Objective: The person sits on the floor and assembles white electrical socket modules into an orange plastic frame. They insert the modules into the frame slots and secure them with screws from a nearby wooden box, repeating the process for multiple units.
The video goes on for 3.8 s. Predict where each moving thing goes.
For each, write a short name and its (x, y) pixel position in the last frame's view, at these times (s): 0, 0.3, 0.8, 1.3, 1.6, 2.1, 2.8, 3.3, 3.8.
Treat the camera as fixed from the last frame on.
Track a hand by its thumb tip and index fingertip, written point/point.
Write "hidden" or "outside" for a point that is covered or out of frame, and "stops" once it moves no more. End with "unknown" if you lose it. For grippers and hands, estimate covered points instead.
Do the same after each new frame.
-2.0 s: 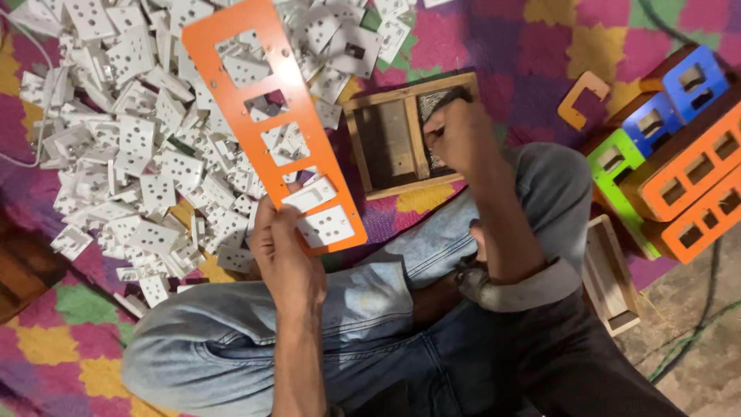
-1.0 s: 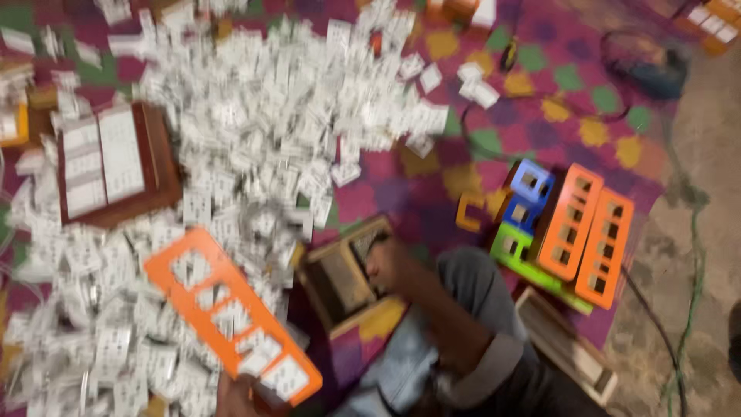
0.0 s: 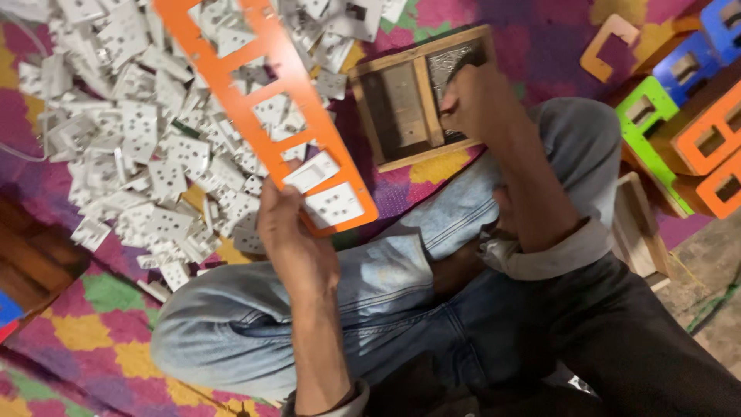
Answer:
orange plastic switchboard frame: (272, 98) (297, 103) (285, 157) (261, 162) (263, 167) (267, 164) (248, 168) (243, 167) (255, 166)
small metal screw: hidden hidden (398, 161) (387, 202) (322, 209) (319, 205) (310, 203) hidden hidden
left hand: (294, 191)/(300, 161) (308, 188)/(314, 162) (303, 193)/(329, 177) (280, 187)/(334, 156) (321, 185)/(342, 164) (312, 192)/(327, 168) (277, 192)/(301, 163) (277, 188)/(301, 164) (272, 190)/(288, 163)
right hand: (448, 117)/(448, 103) (456, 99)/(456, 91) (410, 156)/(409, 134) (382, 194)/(376, 172) (343, 199)/(353, 182) (334, 202)/(322, 193) (324, 220)/(321, 196) (319, 225)/(316, 198) (347, 156)/(347, 137)

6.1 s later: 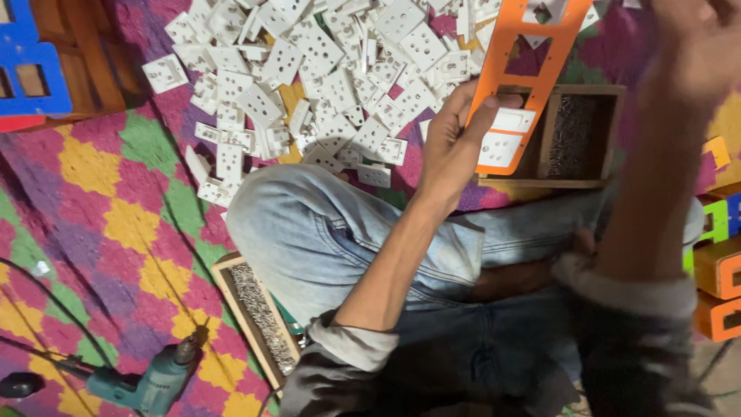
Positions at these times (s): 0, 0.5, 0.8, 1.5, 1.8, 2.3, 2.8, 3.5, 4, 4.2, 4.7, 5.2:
orange plastic switchboard frame: (521, 64) (550, 82) (545, 95) (522, 89) (527, 92) (527, 91) (519, 85) (495, 93) (507, 93) (502, 94) (505, 95) (440, 101)
white switch module: hidden (531, 131) (529, 131) (509, 118) (510, 121) (515, 116) (511, 113) (487, 113) (502, 119) (496, 121) (494, 124) (460, 145)
left hand: (491, 101)/(502, 88) (497, 122)/(515, 116) (499, 124)/(516, 117) (485, 111)/(501, 102) (483, 112)/(502, 111) (484, 117)/(505, 109) (490, 122)/(504, 113) (472, 123)/(488, 117) (474, 113)/(489, 114) (470, 114)/(486, 107) (468, 116)/(487, 103) (456, 115)/(492, 96)

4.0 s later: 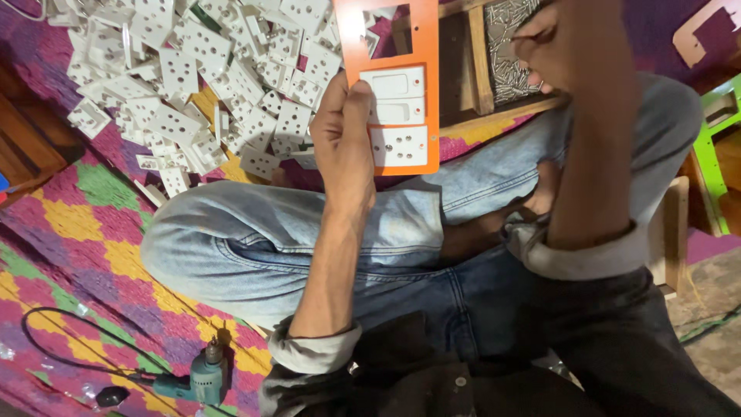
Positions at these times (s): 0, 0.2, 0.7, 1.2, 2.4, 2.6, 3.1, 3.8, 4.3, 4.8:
orange plastic switchboard frame: (389, 52) (383, 55) (382, 57) (309, 87) (284, 84) (287, 79) (288, 86) (183, 103) (250, 61) (401, 49)
white switch module: (394, 83) (387, 89) (381, 94) (349, 129) (327, 130) (331, 131) (331, 135) (246, 134) (308, 96) (415, 105)
white five-pin socket module: (351, 95) (351, 95) (351, 95) (351, 95) (351, 95) (351, 95) (351, 95) (351, 95) (380, 82) (426, 61)
left hand: (358, 87)/(380, 81) (353, 89)/(372, 75) (348, 94)/(368, 71) (326, 101)/(374, 61) (318, 111)/(346, 62) (316, 110)/(349, 67) (307, 109)/(347, 67) (201, 112)/(247, 99) (277, 101)/(280, 73) (404, 99)/(385, 63)
right hand: (516, 38)/(520, 38) (516, 36)/(517, 32) (506, 37)/(514, 32) (383, 103)/(372, 99) (346, 143)/(355, 115) (346, 148)/(350, 114) (346, 151)/(350, 111) (409, 70)/(404, 52) (364, 111)/(362, 87) (432, 41)/(434, 16)

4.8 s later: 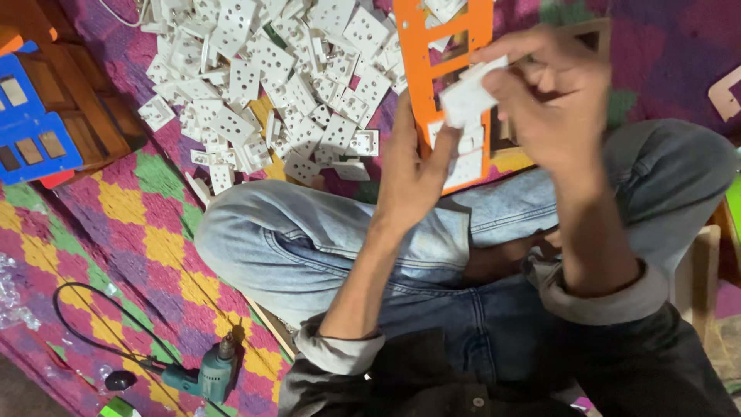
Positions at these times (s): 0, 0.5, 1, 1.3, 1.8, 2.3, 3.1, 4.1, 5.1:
orange plastic switchboard frame: (452, 81) (450, 97) (422, 93) (419, 92) (450, 96) (457, 99) (425, 99) (398, 98) (395, 120)
white switch module: (459, 130) (459, 143) (436, 127) (436, 124) (456, 131) (461, 141) (438, 138) (414, 136) (404, 148)
white five-pin socket module: (472, 93) (453, 107) (423, 93) (421, 89) (452, 95) (454, 101) (425, 101) (393, 99) (385, 115)
small metal screw: hidden hidden hidden hidden (498, 94) (447, 110) hidden hidden hidden
left hand: (450, 123)/(435, 92) (437, 118)/(440, 98) (407, 119)/(404, 87) (405, 114)/(406, 89) (431, 113)/(436, 90) (440, 118)/(446, 94) (402, 112)/(406, 92) (380, 121)/(380, 91) (371, 125)/(378, 98)
right hand: (485, 75)/(488, 55) (548, 54)/(563, 36) (552, 92)/(551, 89) (542, 82)/(547, 87) (507, 96)/(509, 93) (457, 110)/(459, 104) (591, 92)/(604, 74) (562, 116)/(553, 109) (530, 142)/(535, 127)

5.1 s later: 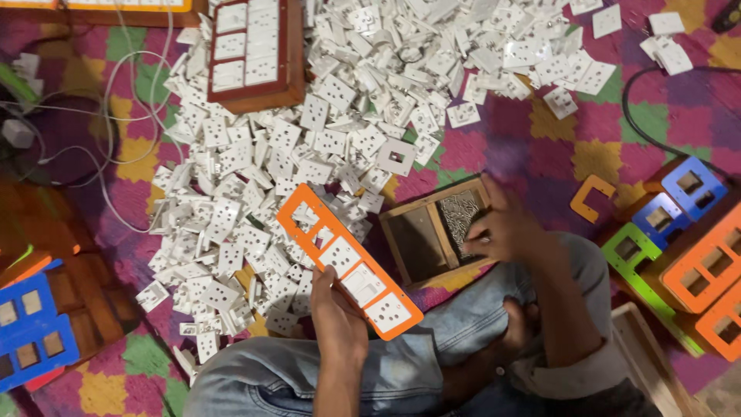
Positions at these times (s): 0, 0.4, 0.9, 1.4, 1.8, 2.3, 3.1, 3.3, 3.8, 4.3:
orange plastic switchboard frame: (347, 259) (336, 259) (336, 258) (334, 257) (334, 257) (335, 255) stops
right hand: (469, 247)/(469, 235) (485, 201)/(478, 198) (479, 250)/(470, 238) (461, 240)/(466, 235) (461, 237)/(459, 207) (458, 222)/(470, 171) (436, 210)/(460, 154) (463, 204)/(475, 153) (482, 232)/(475, 156) (478, 201)/(502, 159)

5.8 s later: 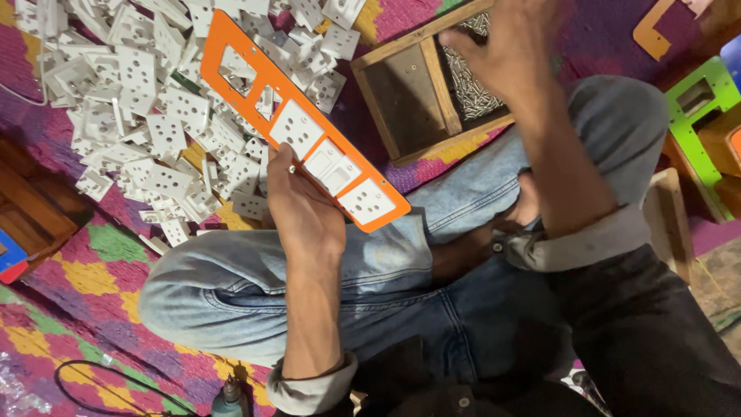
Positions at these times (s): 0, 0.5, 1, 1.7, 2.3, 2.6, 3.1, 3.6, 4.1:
orange plastic switchboard frame: (301, 125) (305, 124) (302, 124) (302, 129) (281, 149) (284, 150) (302, 153) (369, 212) (354, 148)
white switch module: (325, 161) (329, 160) (327, 161) (326, 162) (299, 178) (300, 177) (318, 182) (339, 192) (365, 205)
white five-pin socket module: (296, 129) (301, 128) (297, 129) (297, 130) (271, 146) (275, 144) (292, 151) (325, 160) (365, 172)
left hand: (281, 149)/(289, 120) (284, 148)/(294, 120) (282, 149)/(290, 119) (278, 151)/(287, 118) (265, 164)/(274, 131) (268, 164)/(273, 127) (279, 166)/(285, 123) (343, 160)/(360, 168) (346, 147)/(392, 112)

